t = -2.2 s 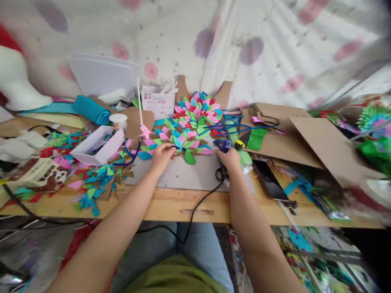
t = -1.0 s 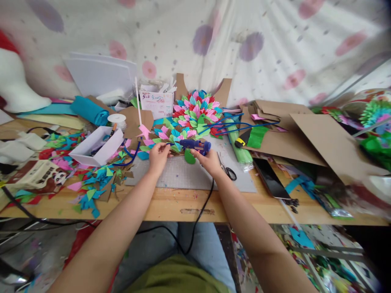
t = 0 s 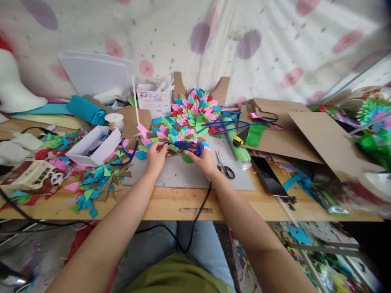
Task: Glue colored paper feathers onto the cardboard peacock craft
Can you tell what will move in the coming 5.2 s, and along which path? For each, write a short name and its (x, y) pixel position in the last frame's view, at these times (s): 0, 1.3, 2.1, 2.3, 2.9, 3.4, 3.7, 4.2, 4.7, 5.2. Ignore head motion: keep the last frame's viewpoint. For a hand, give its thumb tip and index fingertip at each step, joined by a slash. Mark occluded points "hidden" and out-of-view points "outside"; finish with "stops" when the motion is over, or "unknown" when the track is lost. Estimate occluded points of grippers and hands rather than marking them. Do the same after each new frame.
blue hot glue gun: (191, 146) (190, 147) (189, 147) (190, 147) (190, 147) (189, 147) (195, 144) (224, 141) (217, 140) (224, 144)
right hand: (185, 152)/(187, 150) (184, 152)/(186, 150) (183, 153)/(185, 151) (184, 152)/(186, 150) (184, 152)/(187, 150) (184, 152)/(187, 150) (189, 149)/(192, 149) (217, 144)/(221, 149) (207, 140)/(216, 135) (182, 158)/(190, 153)

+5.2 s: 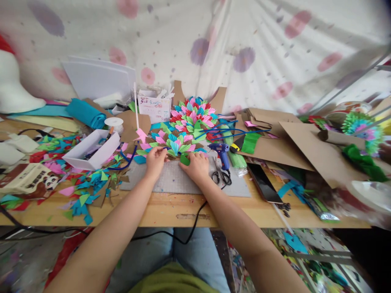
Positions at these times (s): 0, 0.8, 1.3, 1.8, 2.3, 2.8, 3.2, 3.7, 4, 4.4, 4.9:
green paper peacock head cutout: (185, 160) (184, 157) (182, 159) (182, 159) (182, 160) (185, 156) (182, 158) (183, 167) stops
small dark blue crest piece: (168, 148) (169, 152) (171, 156) (171, 157) (171, 157) (175, 148) (174, 146) (183, 154) stops
left hand: (167, 149)/(165, 150) (167, 150)/(165, 150) (169, 154)/(169, 156) (168, 155)/(167, 159) (169, 155)/(168, 158) (173, 150)/(173, 151) (178, 155)/(176, 156) (179, 163)/(180, 162) (180, 165)/(181, 164) (180, 164)/(182, 161) (181, 164)/(181, 161)
right hand: (181, 163)/(188, 158) (184, 162)/(183, 154) (183, 164)/(181, 156) (182, 165)/(180, 157) (182, 165)/(179, 158) (181, 161)/(183, 155) (176, 162)/(182, 158) (189, 153)/(192, 150) (186, 155)/(191, 152) (187, 154)/(192, 154) (188, 154)/(193, 155)

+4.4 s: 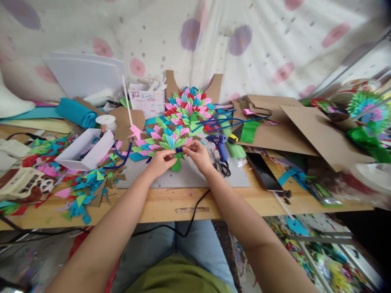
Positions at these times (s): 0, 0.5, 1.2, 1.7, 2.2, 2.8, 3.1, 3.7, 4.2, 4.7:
green paper peacock head cutout: (177, 164) (177, 164) (178, 164) (178, 163) (178, 162) (178, 166) (178, 166) (179, 162) (175, 154) (180, 149)
small dark blue crest piece: (179, 150) (179, 150) (180, 149) (179, 148) (178, 147) (180, 151) (180, 151) (179, 147) (171, 140) (176, 137)
left hand: (176, 159)/(178, 155) (177, 159)/(177, 155) (178, 158)/(178, 155) (179, 158)/(177, 157) (178, 157)/(175, 157) (179, 161)/(178, 157) (179, 161)/(178, 157) (178, 157)/(178, 153) (175, 152)/(172, 149) (152, 143)/(149, 147)
right hand: (182, 148)/(188, 147) (183, 148)/(189, 149) (183, 148)/(189, 148) (183, 147)/(187, 150) (185, 146)/(187, 149) (183, 148)/(188, 148) (183, 148)/(188, 148) (186, 144)/(189, 146) (176, 157)/(180, 152) (182, 154)/(185, 151)

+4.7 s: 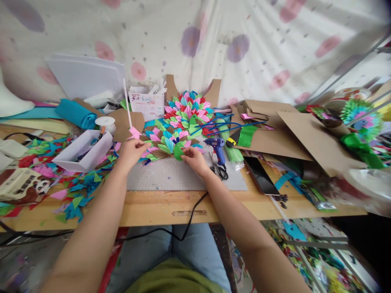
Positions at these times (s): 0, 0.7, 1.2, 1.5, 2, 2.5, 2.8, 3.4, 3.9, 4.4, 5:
blue hot glue gun: (217, 146) (217, 146) (217, 146) (217, 146) (217, 146) (217, 146) (217, 146) (217, 146) (215, 143) (202, 138) (184, 149)
green paper peacock head cutout: (178, 152) (177, 155) (179, 160) (180, 159) (178, 160) stops
small dark blue crest piece: hidden (140, 154) (175, 151) (175, 154) (172, 153) (170, 152) (174, 154) (164, 149) (159, 146) stops
left hand: (151, 145)/(148, 149) (144, 159)/(140, 158) (178, 154)/(174, 151) (177, 159)/(172, 156) (174, 158)/(170, 156) (171, 156)/(168, 151) (176, 158)/(174, 156) (166, 148)/(162, 149) (160, 145)/(158, 146) (162, 148)/(161, 145) (160, 149)/(159, 146)
right hand: (180, 156)/(183, 154) (180, 158)/(184, 154) (178, 151)/(180, 149) (185, 147)/(186, 150) (176, 154)/(177, 151) (179, 152)/(181, 152) (175, 155)/(177, 155) (203, 139)/(200, 146) (210, 149)/(216, 147) (196, 144)/(197, 145) (179, 155)/(181, 153)

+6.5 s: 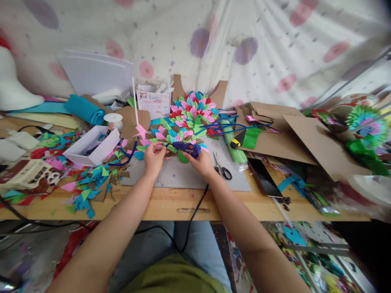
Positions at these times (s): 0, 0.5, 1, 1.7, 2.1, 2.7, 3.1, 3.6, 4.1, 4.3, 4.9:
blue hot glue gun: (188, 148) (187, 149) (187, 149) (187, 149) (187, 149) (192, 147) (223, 141) (220, 144) stops
right hand: (183, 153)/(186, 150) (182, 154)/(185, 151) (183, 154)/(185, 151) (182, 154)/(185, 151) (182, 153)/(185, 150) (186, 151)/(190, 149) (216, 144)/(220, 146) (215, 147)/(221, 147) (183, 153)/(190, 149) (177, 157)/(188, 151) (183, 156)/(187, 152)

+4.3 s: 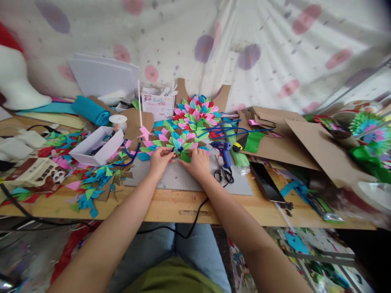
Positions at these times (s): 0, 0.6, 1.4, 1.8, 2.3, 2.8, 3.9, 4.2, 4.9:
green paper peacock head cutout: (185, 157) (189, 154) (183, 158) (183, 160) (181, 160) (186, 156) (188, 167) stops
small dark blue crest piece: (174, 151) (174, 151) (174, 161) (173, 164) (173, 163) (173, 154) (183, 153) stops
left hand: (175, 152)/(172, 150) (175, 150)/(172, 149) (168, 155)/(170, 153) (169, 159)/(175, 148) (169, 161)/(177, 149) (171, 152)/(171, 141) (186, 164)/(183, 162) stops
right hand: (179, 159)/(190, 153) (185, 158)/(189, 154) (188, 163)/(181, 155) (188, 163)/(179, 157) (187, 163)/(178, 157) (185, 161)/(182, 153) (190, 151)/(190, 151) stops

